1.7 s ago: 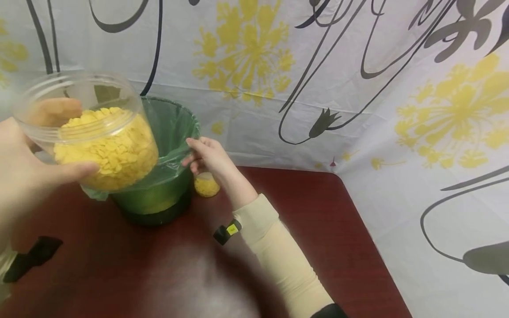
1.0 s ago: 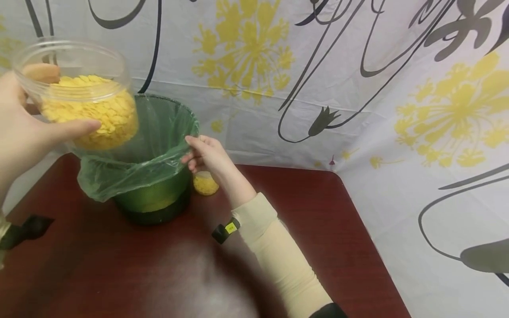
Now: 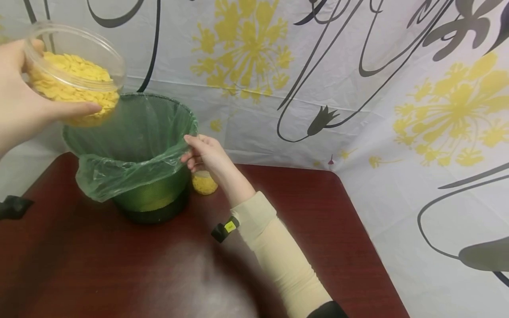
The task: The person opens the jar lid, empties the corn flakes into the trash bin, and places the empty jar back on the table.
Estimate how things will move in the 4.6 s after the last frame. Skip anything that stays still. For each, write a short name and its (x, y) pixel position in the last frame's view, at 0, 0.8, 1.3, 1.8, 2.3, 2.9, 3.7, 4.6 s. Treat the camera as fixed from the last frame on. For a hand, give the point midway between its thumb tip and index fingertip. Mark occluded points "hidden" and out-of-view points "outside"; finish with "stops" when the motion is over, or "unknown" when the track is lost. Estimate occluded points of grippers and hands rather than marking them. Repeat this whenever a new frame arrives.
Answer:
large clear plastic jar: (75, 75) (84, 75) (86, 72) (88, 71) (91, 73) (93, 74) (92, 77) (93, 81)
yellow corn flakes: (76, 87) (79, 83) (82, 80) (86, 80) (89, 82) (93, 83) (95, 87) (98, 96)
left hand: (70, 77) (85, 78) (78, 72) (75, 67) (77, 67) (81, 67) (83, 69) (87, 77)

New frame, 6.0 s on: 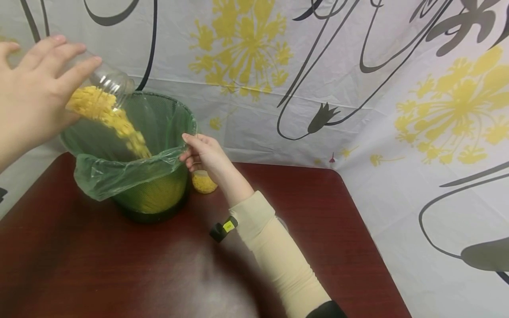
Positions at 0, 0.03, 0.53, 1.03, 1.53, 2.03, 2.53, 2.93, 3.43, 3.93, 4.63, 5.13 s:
large clear plastic jar: (89, 83) (89, 83) (87, 80) (88, 80) (85, 80) (87, 80) (89, 81) (92, 83) (95, 89) (96, 92) (98, 95) (103, 99)
yellow corn flakes: (99, 107) (99, 107) (103, 112) (155, 195) stops
left hand: (88, 85) (88, 85) (84, 82) (83, 81) (86, 82) (89, 86) (92, 86) (93, 85) (97, 86) (91, 86) (93, 91) (97, 101)

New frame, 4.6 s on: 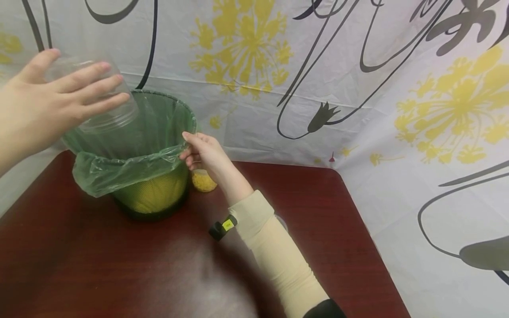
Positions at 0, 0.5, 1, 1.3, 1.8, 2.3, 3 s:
large clear plastic jar: (99, 93) (104, 97) (106, 101) (106, 103) (102, 100) (92, 94) (84, 91)
left hand: (93, 89) (97, 99) (100, 107) (102, 108) (102, 99) (95, 86) (90, 93)

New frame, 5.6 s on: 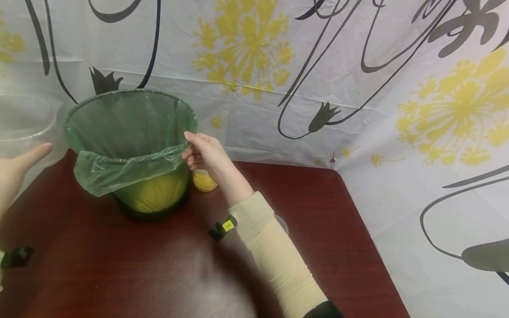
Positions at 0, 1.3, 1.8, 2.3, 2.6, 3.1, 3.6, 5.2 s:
right hand: (192, 140) (191, 139) (191, 140) (191, 140) (191, 140) (189, 138) (190, 139) (205, 144)

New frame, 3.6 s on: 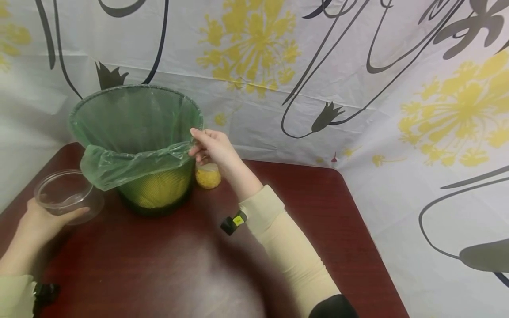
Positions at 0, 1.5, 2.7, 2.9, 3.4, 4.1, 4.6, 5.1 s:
small lidded jar of corn flakes: (208, 170) (208, 170) (209, 167) (209, 167) (208, 168) (210, 169) (215, 174) (218, 181)
left hand: (71, 201) (41, 200) (95, 204) (111, 209) (140, 214) (167, 216) (173, 217) (182, 215)
right hand: (196, 136) (211, 141) (217, 156) (216, 157) (215, 158) (216, 159) (220, 166) (225, 176)

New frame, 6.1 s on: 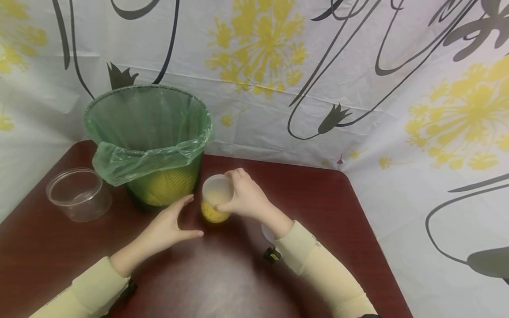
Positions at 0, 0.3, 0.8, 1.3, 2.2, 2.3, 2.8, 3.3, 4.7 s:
small lidded jar of corn flakes: (217, 198) (217, 207) (215, 217) (217, 227) (220, 233) (220, 233) (221, 233) stops
left hand: (201, 214) (208, 216) (217, 221) (222, 230) (225, 239) stops
right hand: (225, 192) (225, 200) (224, 213) (225, 225) (229, 232) (228, 229) (229, 234) (228, 237) (226, 231)

